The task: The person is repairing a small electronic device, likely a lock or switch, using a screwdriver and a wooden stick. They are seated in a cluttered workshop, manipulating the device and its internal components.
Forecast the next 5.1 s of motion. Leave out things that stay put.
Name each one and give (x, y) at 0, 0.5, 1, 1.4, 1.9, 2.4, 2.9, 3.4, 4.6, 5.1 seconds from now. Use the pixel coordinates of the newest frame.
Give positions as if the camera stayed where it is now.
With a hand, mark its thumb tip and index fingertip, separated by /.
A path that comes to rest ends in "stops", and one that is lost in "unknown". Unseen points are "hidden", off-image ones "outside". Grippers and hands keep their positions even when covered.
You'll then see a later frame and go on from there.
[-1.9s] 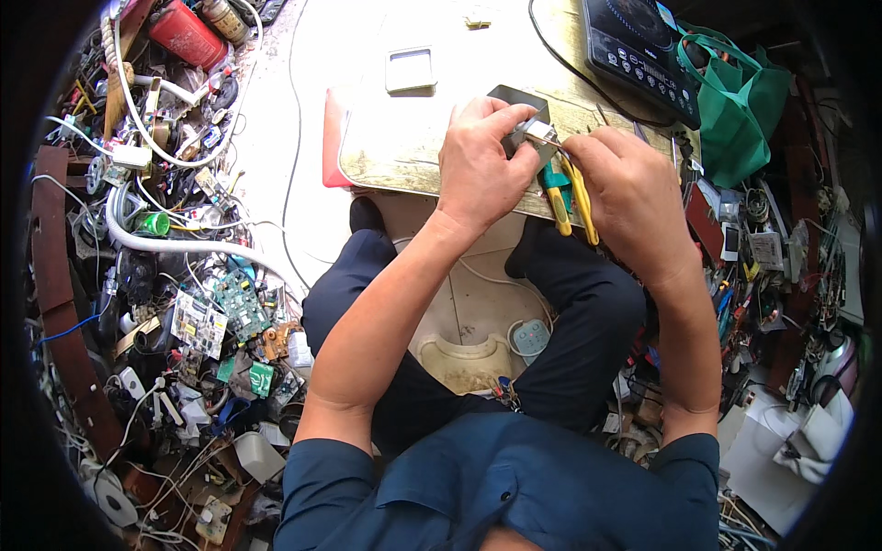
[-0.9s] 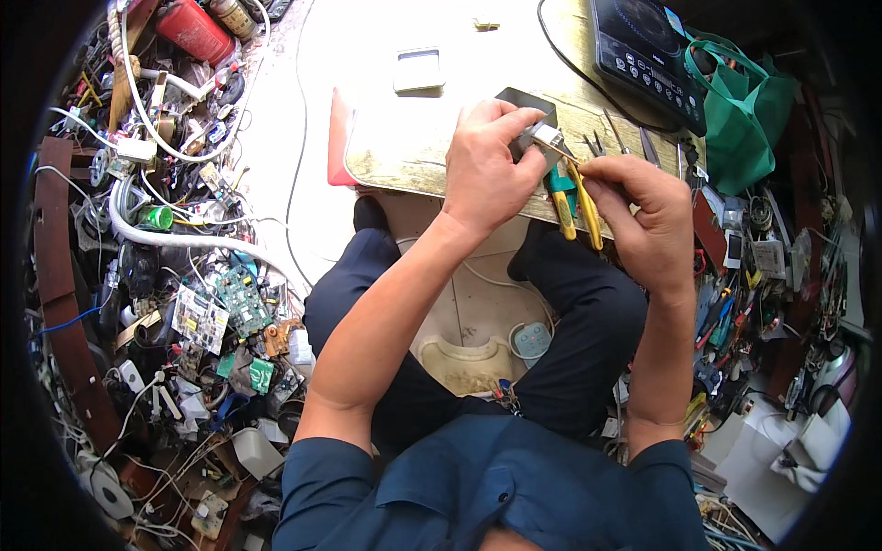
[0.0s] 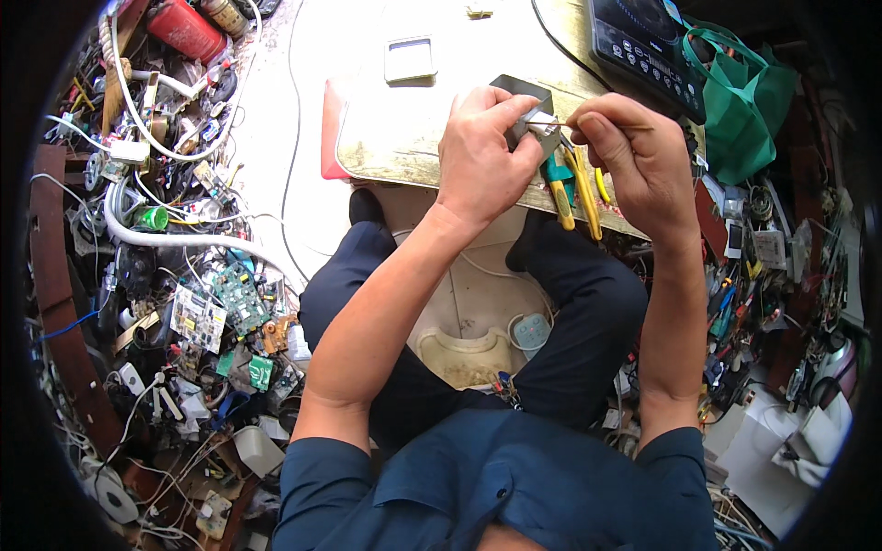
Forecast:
thin wooden stick: (568, 124) (596, 157) (565, 144) (556, 170) (551, 132) (562, 130) (580, 115) (574, 139) (554, 154) hidden
right hand: (583, 122)/(574, 117) (594, 156)/(582, 144) (574, 157)/(569, 147) (546, 167)/(547, 154) (565, 136)/(563, 135) (583, 132)/(570, 134) (571, 108)/(565, 112) (596, 139)/(567, 135) (574, 183)/(563, 171) (554, 166)/(579, 122)

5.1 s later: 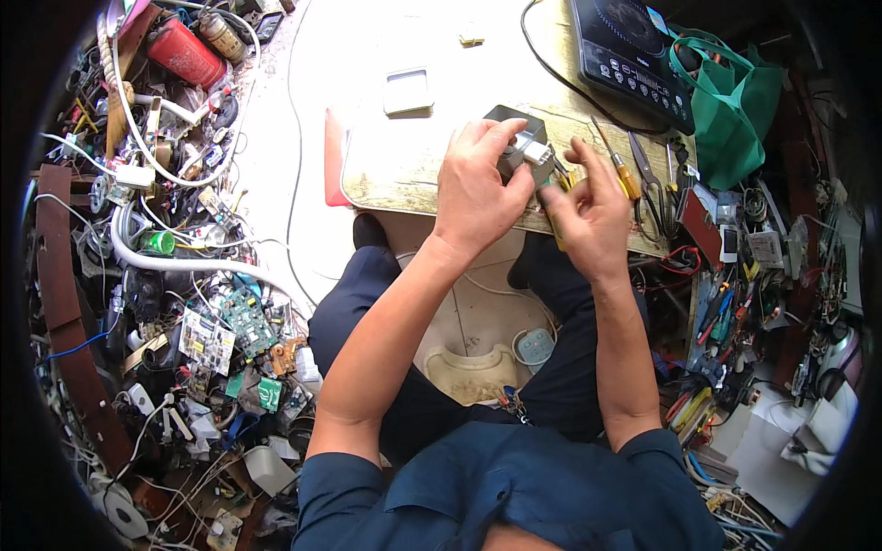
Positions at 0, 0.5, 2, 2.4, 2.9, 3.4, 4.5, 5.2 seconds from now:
gray metal magnetron with white connector: (518, 142) (512, 147) (553, 162) (546, 172) (525, 174) (493, 167) (467, 176) (470, 178)
left hand: (520, 162)/(520, 124) (520, 184)/(467, 112) (546, 198)/(532, 131) (538, 206)/(510, 130) (532, 213)/(516, 140) (503, 199)/(501, 153) (453, 191)/(457, 157) (450, 186)/(448, 157)
right hand: (548, 190)/(571, 145) (520, 195)/(548, 149) (526, 203)/(564, 151) (523, 202)/(567, 147) (529, 215)/(556, 153) (516, 201)/(532, 142) (481, 211)/(480, 139) (550, 137)/(553, 138)

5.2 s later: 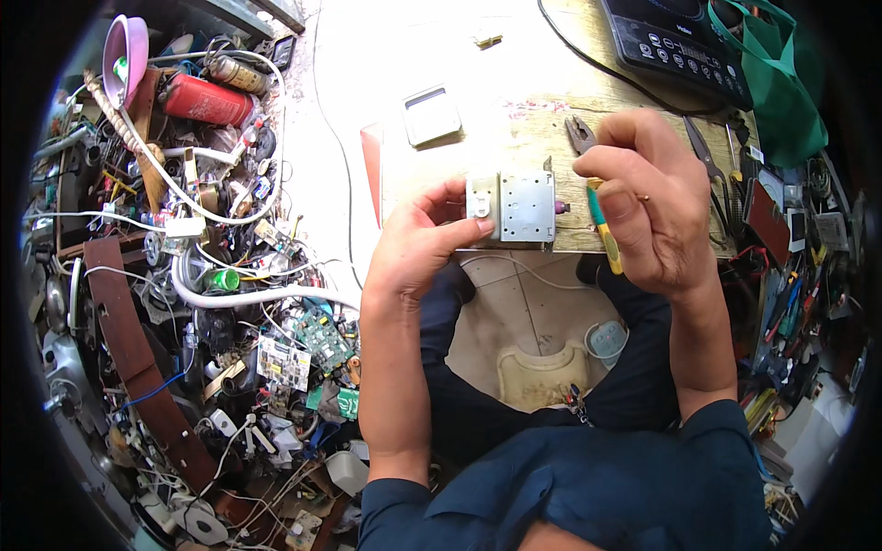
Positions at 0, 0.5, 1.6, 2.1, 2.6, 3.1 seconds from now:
gray metal magnetron with white connector: (514, 207) (511, 209) (503, 223) (492, 240) (493, 228) (506, 219)
thin wooden stick: (620, 190) (557, 186) (448, 176) (456, 174) (464, 173) (472, 171)
right hand: (590, 181)/(595, 175) (540, 192)/(547, 179) (478, 201)/(474, 181) (474, 214)/(468, 193) (489, 218)/(470, 202) (487, 199)/(481, 176)

